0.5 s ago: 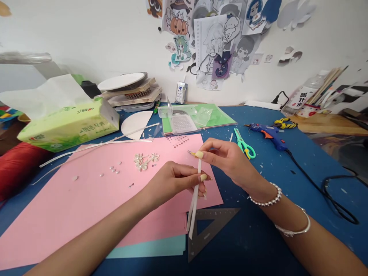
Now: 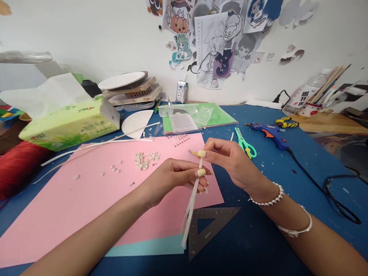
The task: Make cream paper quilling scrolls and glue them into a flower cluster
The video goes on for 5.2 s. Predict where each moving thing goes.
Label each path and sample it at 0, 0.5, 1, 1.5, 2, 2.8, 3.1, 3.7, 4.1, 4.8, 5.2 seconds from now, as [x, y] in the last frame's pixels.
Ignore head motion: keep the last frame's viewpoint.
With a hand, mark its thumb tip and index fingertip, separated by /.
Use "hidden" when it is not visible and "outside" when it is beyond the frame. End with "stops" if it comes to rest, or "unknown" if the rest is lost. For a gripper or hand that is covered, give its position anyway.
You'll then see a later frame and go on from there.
bunch of cream paper strips: [193, 198] [174, 194] [184, 190] [189, 189] [188, 182] [187, 175] [186, 175] [188, 181] [184, 184] [188, 187] [186, 187]
gray triangle ruler: [207, 226] [207, 226] [207, 226] [207, 226] [207, 226] [205, 235] [210, 246] [211, 234] [198, 202] stops
left hand: [204, 172]/[210, 175] [195, 183]/[198, 192] [183, 192]/[186, 200] [184, 193]/[185, 196] [186, 192]/[189, 189] [186, 179]/[189, 174] [186, 179]/[190, 173] [187, 184]/[187, 181] [179, 186]/[178, 187] [189, 191]/[193, 183] [181, 184]/[185, 190]
right hand: [202, 155]/[209, 162] [202, 173]/[204, 175] [221, 195]/[227, 201] [210, 188]/[213, 190] [196, 170]/[193, 163] outside/[206, 230] outside/[206, 244] [233, 251]/[214, 238] [210, 205]/[199, 200] [201, 177]/[199, 178] [206, 179]/[203, 184]

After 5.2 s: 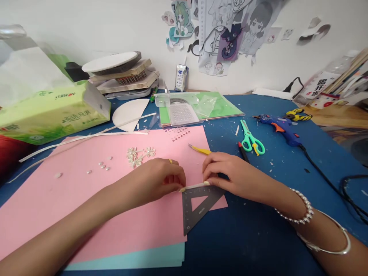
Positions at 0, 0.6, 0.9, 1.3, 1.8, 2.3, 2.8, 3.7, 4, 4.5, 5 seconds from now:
black and red pen: [244, 156] [244, 156] [244, 156] [244, 156] [244, 156] [244, 156] [244, 156] [244, 156] [251, 175] [242, 179] [246, 132]
left hand: [179, 185]/[183, 191] [175, 186]/[176, 190] stops
right hand: [207, 179]/[204, 185] [205, 180]/[204, 185] [205, 180]/[203, 186] [204, 180]/[204, 185] [205, 181]/[204, 185] [205, 182]/[204, 186] [204, 182]/[203, 186] [249, 142]/[250, 143] [238, 150]/[251, 158] [236, 140]/[238, 157] [239, 140]/[228, 144]

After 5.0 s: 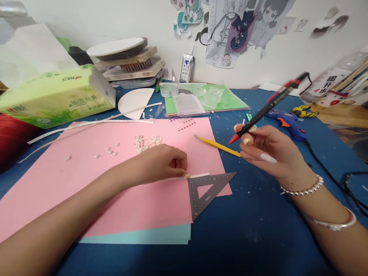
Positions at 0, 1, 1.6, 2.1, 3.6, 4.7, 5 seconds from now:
black and red pen: [267, 109] [253, 158] [253, 158] [252, 158] [245, 154] [221, 152] [222, 152]
right hand: [249, 129]/[237, 132] [211, 169]/[219, 172] unknown

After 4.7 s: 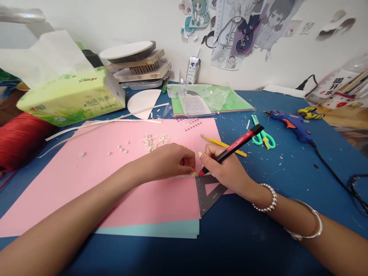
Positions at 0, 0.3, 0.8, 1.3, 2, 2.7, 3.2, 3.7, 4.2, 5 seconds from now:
black and red pen: [231, 150] [232, 149] [230, 149] [253, 131] [215, 161] [220, 158] [222, 158] [215, 158] [215, 158] [220, 146]
right hand: [201, 156]/[211, 166] [202, 156]/[212, 167] [200, 157]/[212, 166] [221, 142]/[222, 160] [220, 168]/[226, 173] [226, 166]/[237, 169] [229, 167]/[238, 169] [219, 167]/[227, 170] [217, 167]/[227, 170] [214, 153]/[215, 159]

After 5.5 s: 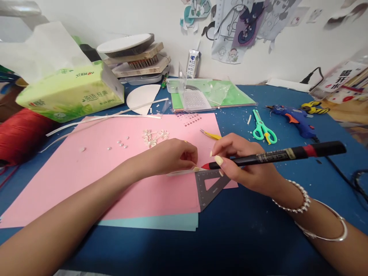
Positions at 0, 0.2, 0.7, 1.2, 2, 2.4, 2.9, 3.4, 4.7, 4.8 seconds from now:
black and red pen: [269, 157] [261, 162] [252, 175] [252, 173] [250, 173] [250, 171] [250, 172] [251, 172] [252, 172] [257, 168]
right hand: [219, 164]/[217, 160] [216, 167]/[216, 164] [210, 173]/[209, 168] [209, 172]/[209, 169] [207, 173]/[208, 172] [209, 173]/[208, 171] [209, 174]/[209, 172] [209, 174]/[209, 173] [209, 173]/[210, 173] [212, 168]/[212, 169]

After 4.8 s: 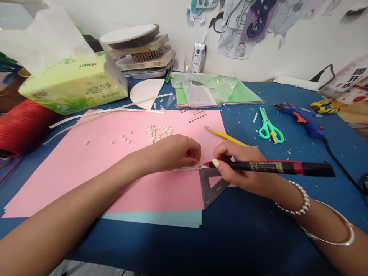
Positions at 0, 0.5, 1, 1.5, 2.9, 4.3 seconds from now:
bunch of cream paper strips: [199, 167] [201, 166] [201, 167] [201, 166] [220, 145] [216, 170]
black and red pen: [266, 166] [278, 144] [286, 129] [235, 130] [216, 120] [216, 120]
left hand: [195, 162]/[195, 165] [198, 160]/[194, 165] [201, 172]/[194, 168] [195, 162]/[196, 166] [213, 135]/[208, 147] [223, 139]/[223, 148]
right hand: [217, 165]/[217, 166] [227, 141]/[229, 146] [232, 132]/[232, 135] [233, 129]/[233, 119] [245, 137]/[243, 151] [238, 168]/[237, 175]

